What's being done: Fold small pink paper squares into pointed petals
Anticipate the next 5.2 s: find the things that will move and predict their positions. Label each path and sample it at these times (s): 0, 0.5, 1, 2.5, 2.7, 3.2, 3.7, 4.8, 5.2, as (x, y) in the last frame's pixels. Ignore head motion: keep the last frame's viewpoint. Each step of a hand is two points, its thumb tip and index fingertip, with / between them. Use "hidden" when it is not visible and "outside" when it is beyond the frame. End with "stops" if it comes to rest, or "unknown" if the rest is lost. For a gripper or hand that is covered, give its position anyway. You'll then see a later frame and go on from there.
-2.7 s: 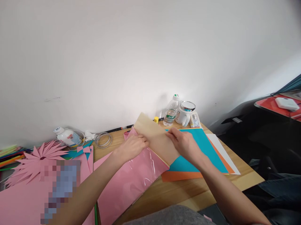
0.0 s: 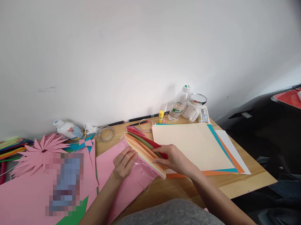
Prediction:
left hand: (135, 155)/(138, 156) (136, 156)/(139, 155) (136, 155)/(139, 155) (137, 157)/(141, 155) (138, 156)/(141, 155) (138, 155)/(144, 150) (140, 154)/(144, 153) stops

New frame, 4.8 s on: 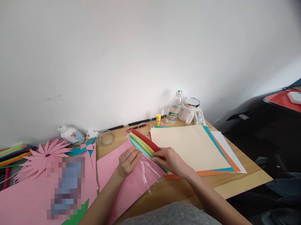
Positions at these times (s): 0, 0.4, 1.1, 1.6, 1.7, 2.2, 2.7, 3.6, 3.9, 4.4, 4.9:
mint green paper sheet: (143, 154) (144, 154) (148, 149) (151, 140) (157, 137) (193, 133) (190, 152) stops
left hand: (140, 155)/(142, 155) (139, 155)/(142, 155) (141, 149)/(143, 153) (137, 147)/(137, 153) (135, 147)/(136, 154) (118, 152)/(129, 153) (132, 158)/(138, 158) (135, 159)/(138, 157) stops
right hand: (153, 158)/(155, 164) (153, 158)/(155, 163) (157, 153)/(158, 156) (162, 134)/(164, 138) (174, 126)/(177, 130) (225, 133)/(223, 132) (205, 141)/(204, 139) (149, 162)/(146, 158) (149, 163)/(145, 156) (149, 163)/(145, 156) (148, 163)/(140, 150)

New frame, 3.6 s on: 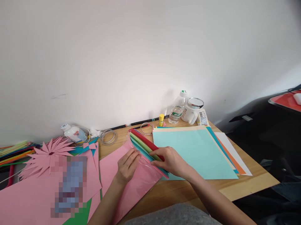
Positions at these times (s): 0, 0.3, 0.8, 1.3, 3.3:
right hand: (152, 162)/(150, 158) (152, 163)/(149, 156) (152, 163)/(149, 156) (152, 163)/(144, 150) unknown

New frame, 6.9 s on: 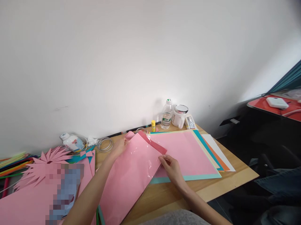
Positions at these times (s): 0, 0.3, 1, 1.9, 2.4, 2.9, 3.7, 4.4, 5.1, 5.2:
plastic pack of colored paper: (132, 174) (131, 170) (128, 152) (115, 158) (125, 154) (123, 155) (120, 168) (110, 183) (136, 184) (137, 185)
right hand: (159, 157)/(159, 161) (164, 146)/(161, 149) (161, 121)/(158, 126) (161, 120)/(156, 124) (163, 120)/(159, 124) (166, 122)/(162, 129) (159, 135)/(159, 136) (136, 121)/(138, 124) outside outside

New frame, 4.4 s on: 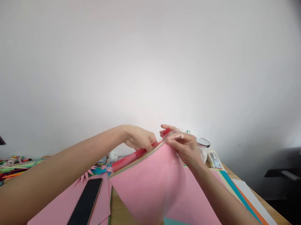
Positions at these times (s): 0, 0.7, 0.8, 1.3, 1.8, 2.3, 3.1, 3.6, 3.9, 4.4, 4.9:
plastic pack of colored paper: (148, 178) (154, 207) (155, 210) (157, 224) (158, 222) (160, 222) (159, 223) (156, 223) outside outside outside
loose pile of pink, green and blue paper: (75, 205) (75, 205) (75, 205) (75, 205) (75, 205) (75, 205) (75, 205) (75, 205) outside outside outside
left hand: (155, 163)/(158, 163) outside outside outside outside outside outside outside/(114, 215) outside/(107, 211) outside/(94, 218) (80, 222)/(85, 212)
right hand: (167, 140)/(168, 143) outside outside (167, 169)/(171, 176) (168, 170)/(167, 174) outside outside outside outside outside outside

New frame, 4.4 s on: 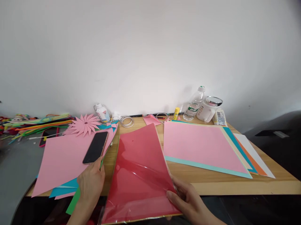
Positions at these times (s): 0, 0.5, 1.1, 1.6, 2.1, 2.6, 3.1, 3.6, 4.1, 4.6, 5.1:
plastic pack of colored paper: (139, 175) (122, 180) (53, 206) (61, 196) hidden hidden hidden hidden hidden hidden hidden
mint green paper sheet: (207, 167) (207, 167) (207, 167) (207, 167) (207, 167) (208, 167) (203, 144) hidden hidden hidden hidden
pink paper sheet: (200, 145) (200, 145) (200, 145) (200, 145) (200, 145) (205, 144) (203, 123) (169, 105) (160, 119) (157, 121) (158, 119)
stack of colored paper sheets: (206, 147) (206, 147) (206, 147) (206, 147) (201, 148) (204, 147) (201, 126) (168, 106) (160, 121) (156, 123) (157, 121)
loose pile of pink, green and blue paper: (73, 161) (66, 162) (73, 166) (84, 141) stops
left hand: (99, 163)/(101, 157) (88, 159)/(91, 153) (103, 173)/(111, 162) (140, 153)/(138, 144) (163, 133)/(161, 130) (178, 131)/(174, 132) (167, 120)/(165, 120) unknown
right hand: (168, 193)/(157, 178) (151, 201)/(142, 187) (107, 182)/(105, 168) (167, 151)/(162, 146) (229, 134)/(239, 134) (223, 140)/(234, 143) (234, 124)/(232, 127) (199, 111)/(198, 111) (181, 126)/(182, 128) (180, 126)/(179, 130) (184, 121)/(179, 116)

